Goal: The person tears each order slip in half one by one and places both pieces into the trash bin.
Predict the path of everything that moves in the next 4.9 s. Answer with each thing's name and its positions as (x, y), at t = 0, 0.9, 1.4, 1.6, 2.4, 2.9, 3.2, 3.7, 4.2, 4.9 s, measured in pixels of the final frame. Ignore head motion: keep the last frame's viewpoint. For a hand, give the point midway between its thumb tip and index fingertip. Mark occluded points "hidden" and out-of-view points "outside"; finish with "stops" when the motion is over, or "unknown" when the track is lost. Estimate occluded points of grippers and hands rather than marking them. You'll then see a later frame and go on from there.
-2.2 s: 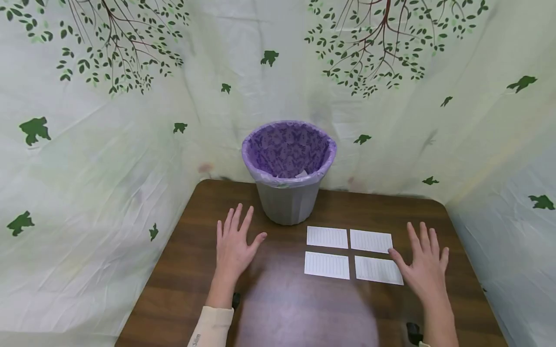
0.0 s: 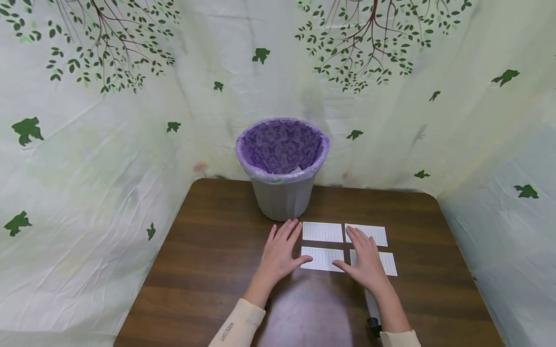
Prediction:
left hand: (298, 240) (307, 250) (311, 253) (312, 254) (314, 253) (314, 255) (313, 254) (313, 255) (314, 254) (310, 258)
right hand: (332, 244) (321, 253) (318, 254) (317, 254) (316, 255) stops

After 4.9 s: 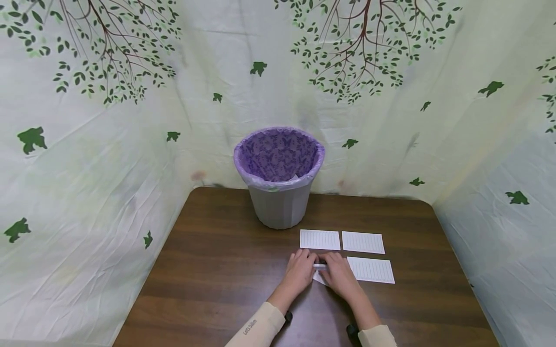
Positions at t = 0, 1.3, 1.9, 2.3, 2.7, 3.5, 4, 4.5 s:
left hand: (308, 265) (310, 260) (310, 254) (310, 251) (309, 251) (310, 253) (312, 255) (312, 258)
right hand: (311, 264) (314, 264) (314, 256) (315, 251) stops

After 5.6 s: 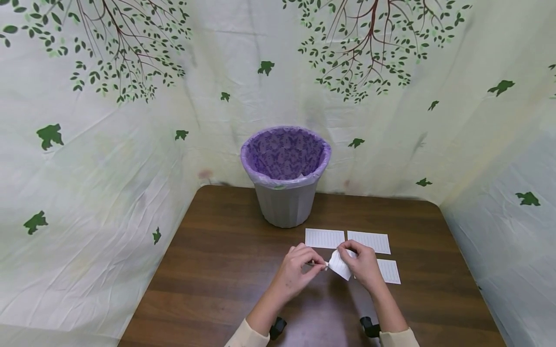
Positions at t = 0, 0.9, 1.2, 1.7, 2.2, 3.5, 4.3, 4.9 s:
white lined paper order slip: (341, 265) (344, 263) (340, 249) (328, 219) (316, 195) (298, 158) (296, 160) hidden
left hand: (317, 266) (307, 256) (298, 241) (287, 209) (281, 180) (269, 143) (271, 150) (274, 152)
right hand: (331, 249) (335, 246) (330, 232) (318, 204) (309, 179) (293, 142) (289, 147) (290, 151)

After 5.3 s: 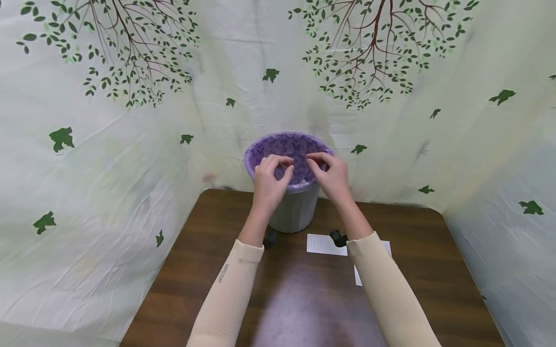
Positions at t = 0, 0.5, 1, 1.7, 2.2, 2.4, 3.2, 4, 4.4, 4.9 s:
left hand: (285, 164) (294, 187) (300, 203) (304, 222) (317, 239) (321, 241) (341, 255) (352, 265) (357, 267) (364, 268)
right hand: (299, 160) (311, 181) (328, 197) (353, 220) (366, 239) (369, 244) (372, 261) (371, 265) stops

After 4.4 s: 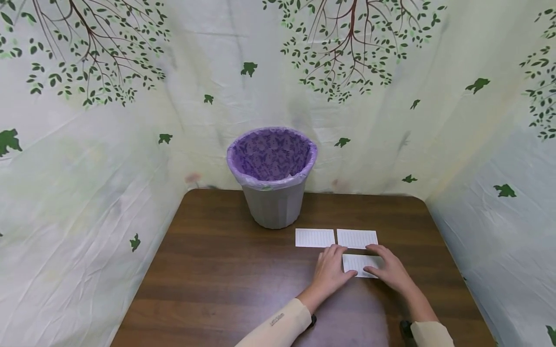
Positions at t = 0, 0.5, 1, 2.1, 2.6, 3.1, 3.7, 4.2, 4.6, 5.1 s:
white lined paper order slip: (363, 266) (363, 266) (366, 271) (364, 277) (365, 283) (367, 284) (359, 278) (349, 279) (339, 282) (315, 294)
left hand: (344, 260) (351, 260) (352, 266) (350, 268) (349, 269) (351, 263) (342, 258) (338, 253) (332, 250) (320, 250)
right hand: (357, 257) (356, 258) (356, 262) (351, 266) (350, 265) (352, 264) (347, 261) (342, 255) (335, 253) (323, 252)

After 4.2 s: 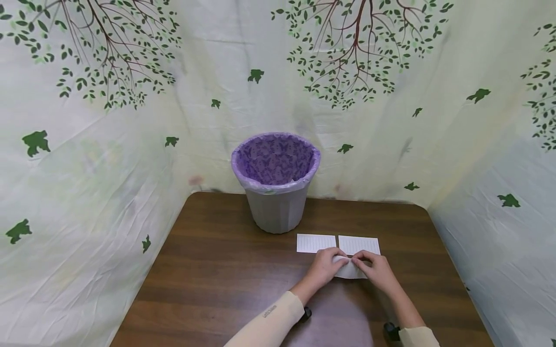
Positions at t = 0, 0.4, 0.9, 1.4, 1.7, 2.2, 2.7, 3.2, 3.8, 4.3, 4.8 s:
white lined paper order slip: (350, 269) (344, 267) (332, 268) (323, 268) (322, 270) (321, 272) (324, 273) (328, 274) (334, 271) (335, 264) (334, 257)
left hand: (340, 258) (334, 254) (321, 254) (312, 255) (310, 255) (308, 256) (309, 258) (312, 261) (314, 264) (309, 260) (295, 248)
right hand: (343, 260) (337, 257) (324, 256) (316, 257) (314, 257) (312, 256) (314, 257) (315, 256) (320, 256) (324, 249) (324, 241)

